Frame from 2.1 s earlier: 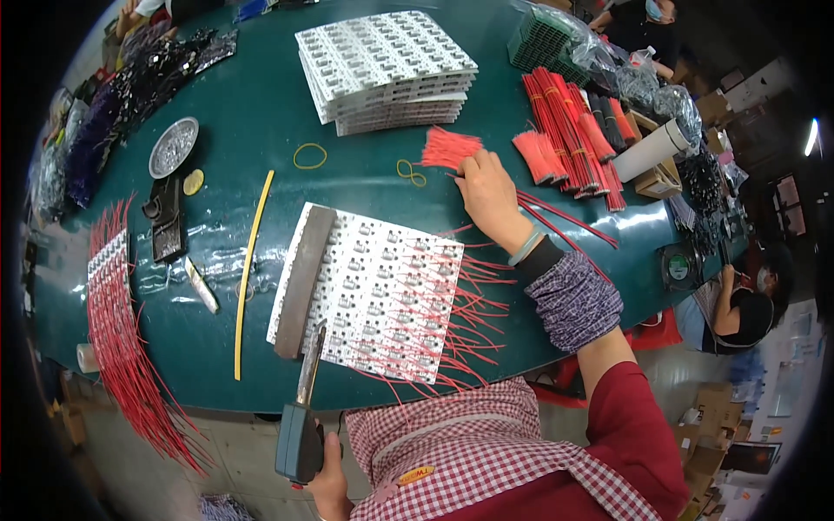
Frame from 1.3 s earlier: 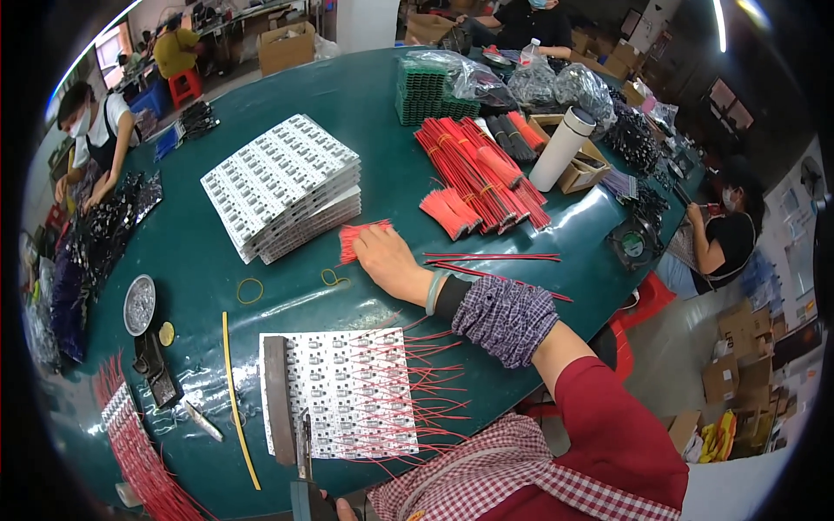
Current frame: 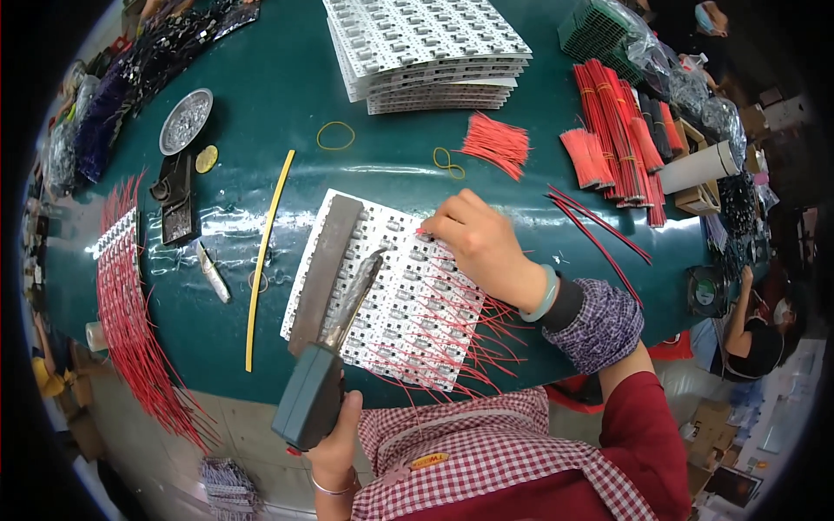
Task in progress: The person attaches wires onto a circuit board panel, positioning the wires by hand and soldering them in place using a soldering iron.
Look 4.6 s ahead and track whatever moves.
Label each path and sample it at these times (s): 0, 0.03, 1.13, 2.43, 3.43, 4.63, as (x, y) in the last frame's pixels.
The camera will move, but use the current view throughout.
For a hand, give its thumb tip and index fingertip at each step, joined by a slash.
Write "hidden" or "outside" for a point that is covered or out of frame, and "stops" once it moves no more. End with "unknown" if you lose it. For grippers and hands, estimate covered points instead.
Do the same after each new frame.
teal soldering gun: (319, 367) (322, 364) (356, 315) (346, 331) (357, 319) (357, 318)
small bunch of short red wires: (422, 233) (420, 233) (413, 235) (409, 243) stops
left hand: (349, 397)/(317, 368) (349, 394)/(315, 364) (375, 346)/(359, 339) (369, 369)/(339, 337) (371, 350)/(359, 342) (371, 352)/(359, 341)
right hand: (449, 234)/(436, 229) (444, 237)/(429, 232) (430, 247)/(427, 234) (435, 262)/(420, 240) (426, 261)/(416, 241) (432, 262)/(421, 246)

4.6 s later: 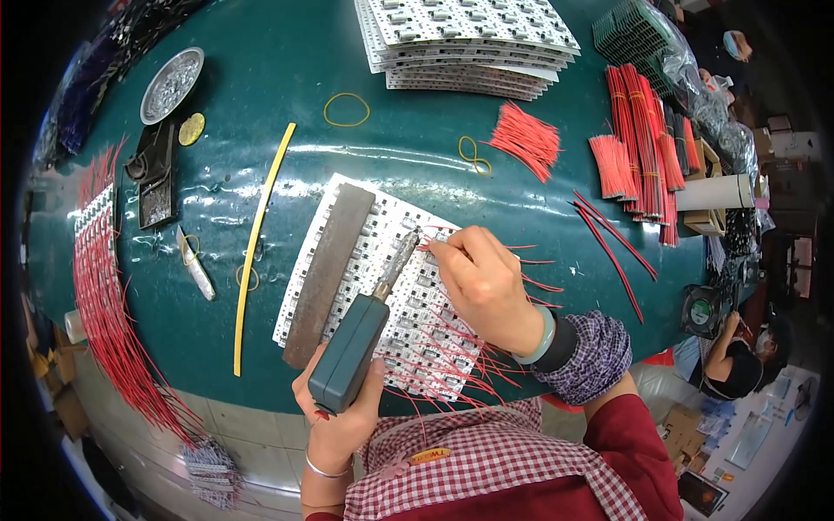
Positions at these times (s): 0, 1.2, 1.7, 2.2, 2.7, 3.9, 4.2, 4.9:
teal soldering gun: (360, 323) (348, 332) (340, 339) (351, 337) (357, 336) (344, 348) (342, 347) (349, 343)
small bunch of short red wires: (426, 245) (422, 243) (435, 249) (421, 250) (421, 250) (420, 250) (424, 255) (414, 259)
left hand: (375, 361)/(362, 349) (372, 365)/(352, 353) (366, 377)/(338, 346) (370, 370)/(354, 361) (371, 371)/(361, 364) (368, 376)/(348, 367) stops
right hand: (446, 264)/(438, 246) (441, 258)/(434, 242) (457, 259)/(450, 248) (445, 257)/(435, 247) (447, 265)/(436, 252) (447, 268)/(438, 254) (448, 270)/(436, 259) (432, 271)/(424, 260)

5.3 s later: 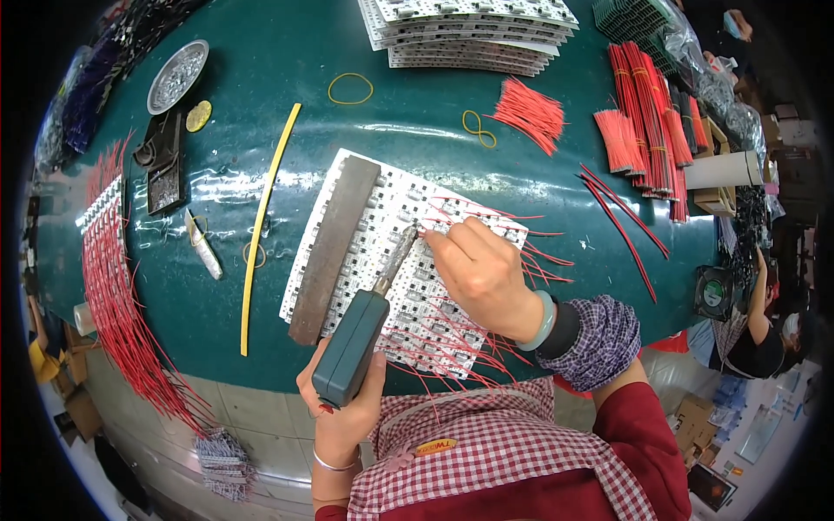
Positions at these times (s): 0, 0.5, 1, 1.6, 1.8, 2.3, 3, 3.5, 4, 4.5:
teal soldering gun: (361, 318) (357, 320) (338, 334) (349, 330) (353, 330) (340, 341) (346, 340) (353, 338) (340, 344) (331, 340)
small bunch of short red wires: (422, 233) (424, 234) (425, 240) (422, 250) (422, 250) (424, 249) (426, 263) (423, 264) (424, 264) (458, 245)
left hand: (376, 353)/(364, 343) (375, 355)/(363, 346) (360, 369)/(333, 339) (380, 371)/(331, 346) (376, 365)/(347, 348) (356, 372)/(337, 355) (372, 370)/(347, 358) (372, 369)/(358, 361) (365, 376)/(346, 366) (362, 371)/(337, 354)
right hand: (442, 258)/(432, 238) (443, 259)/(433, 237) (442, 253)/(435, 239) (446, 256)/(436, 244) (446, 257)/(434, 244) (447, 260)/(436, 246) (439, 267)/(437, 265) (437, 273)/(439, 271) (438, 274)/(439, 272) (470, 236)/(472, 232)

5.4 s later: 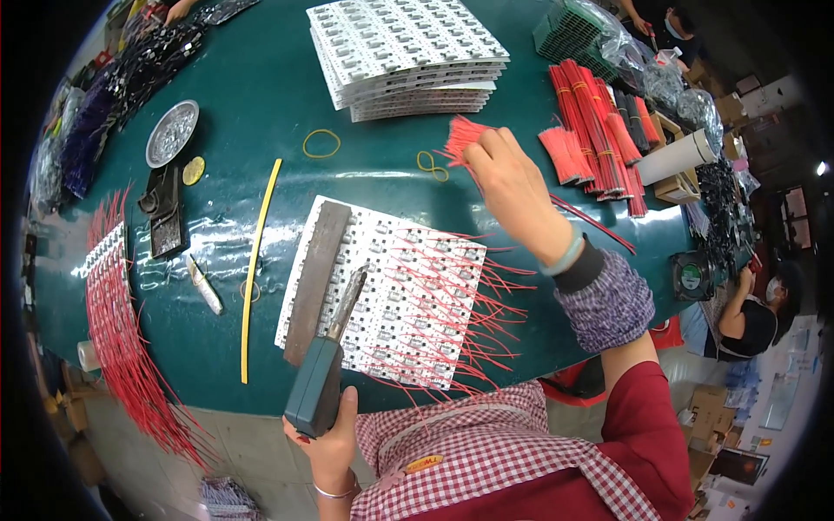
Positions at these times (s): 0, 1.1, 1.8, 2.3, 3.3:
teal soldering gun: (321, 361) (337, 375) stops
small bunch of short red wires: (463, 151) (390, 291) (389, 292) (387, 302) (386, 300)
left hand: (344, 389)/(314, 370) (356, 401)/(342, 393) (349, 409)/(328, 390) (355, 404)/(335, 397) (357, 404)/(338, 395)
right hand: (483, 169)/(473, 159) (420, 295)/(402, 288) (421, 298)/(405, 288) (405, 317)/(395, 306) (405, 315)/(393, 306)

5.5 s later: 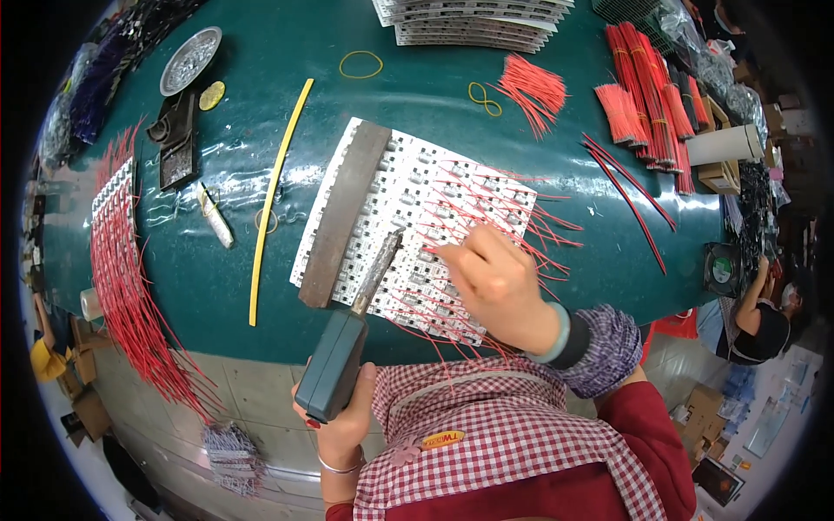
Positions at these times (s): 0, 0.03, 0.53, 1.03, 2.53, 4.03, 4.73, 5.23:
teal soldering gun: (341, 337) (340, 339) (342, 346) (349, 344) (344, 354) (334, 360) (345, 360) (333, 370)
small bunch of short red wires: (433, 250) (437, 253) (421, 251) (421, 248) (414, 264) (421, 282) (414, 267) (414, 267)
left hand: (361, 370)/(337, 344) (361, 370)/(337, 345) (359, 375)/(339, 354) (368, 374)/(353, 359) (369, 379)/(343, 353) (357, 388)/(333, 364) (363, 385)/(350, 369) (357, 394)/(336, 371)
right hand: (451, 262)/(443, 250) (456, 265)/(449, 253) (444, 256)/(437, 251) (444, 252)/(436, 247) (425, 275)/(425, 271) (445, 289)/(440, 286) (434, 272)/(427, 267) (431, 274)/(425, 268)

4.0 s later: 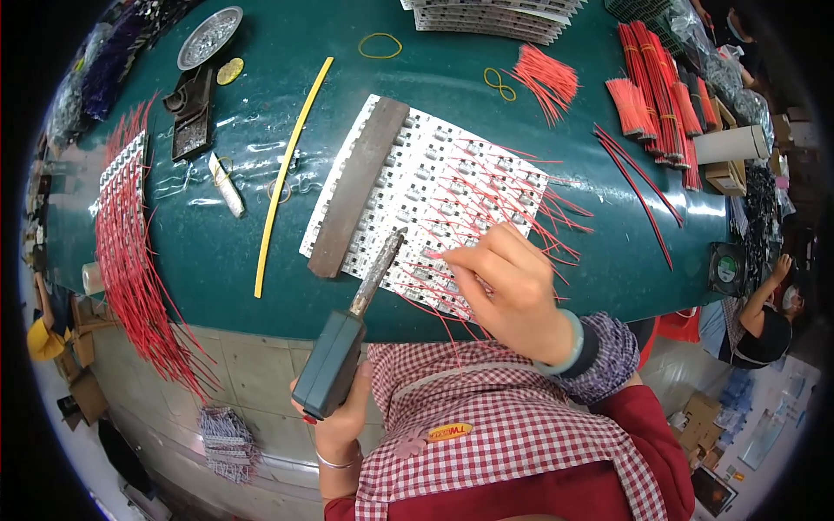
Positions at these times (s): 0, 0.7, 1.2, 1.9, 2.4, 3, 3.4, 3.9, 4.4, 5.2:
teal soldering gun: (340, 337) (352, 337) (338, 348) (344, 346) (351, 342) (336, 351) (330, 353) (313, 368) (319, 375) (327, 369)
small bunch of short red wires: (435, 255) (427, 243) (428, 243) (419, 260) (418, 259) (420, 258) (421, 260) (398, 287) (381, 287) (378, 285)
left hand: (361, 368)/(338, 341) (368, 364)/(356, 347) (361, 374)/(341, 349) (366, 371)/(348, 353) (367, 369)/(353, 352) (360, 377)/(345, 362) (356, 378)/(332, 353) (342, 386)/(311, 364) (343, 392)/(318, 372) (345, 389)/(329, 375)
right hand: (459, 264)/(455, 259) (447, 249)/(441, 243) (444, 251)/(439, 243) (434, 270)/(424, 261) (433, 267)/(426, 260) (434, 268)/(429, 260) (435, 267)/(432, 262) (409, 288)/(405, 287) (392, 290)/(391, 296) (390, 287)/(393, 296)

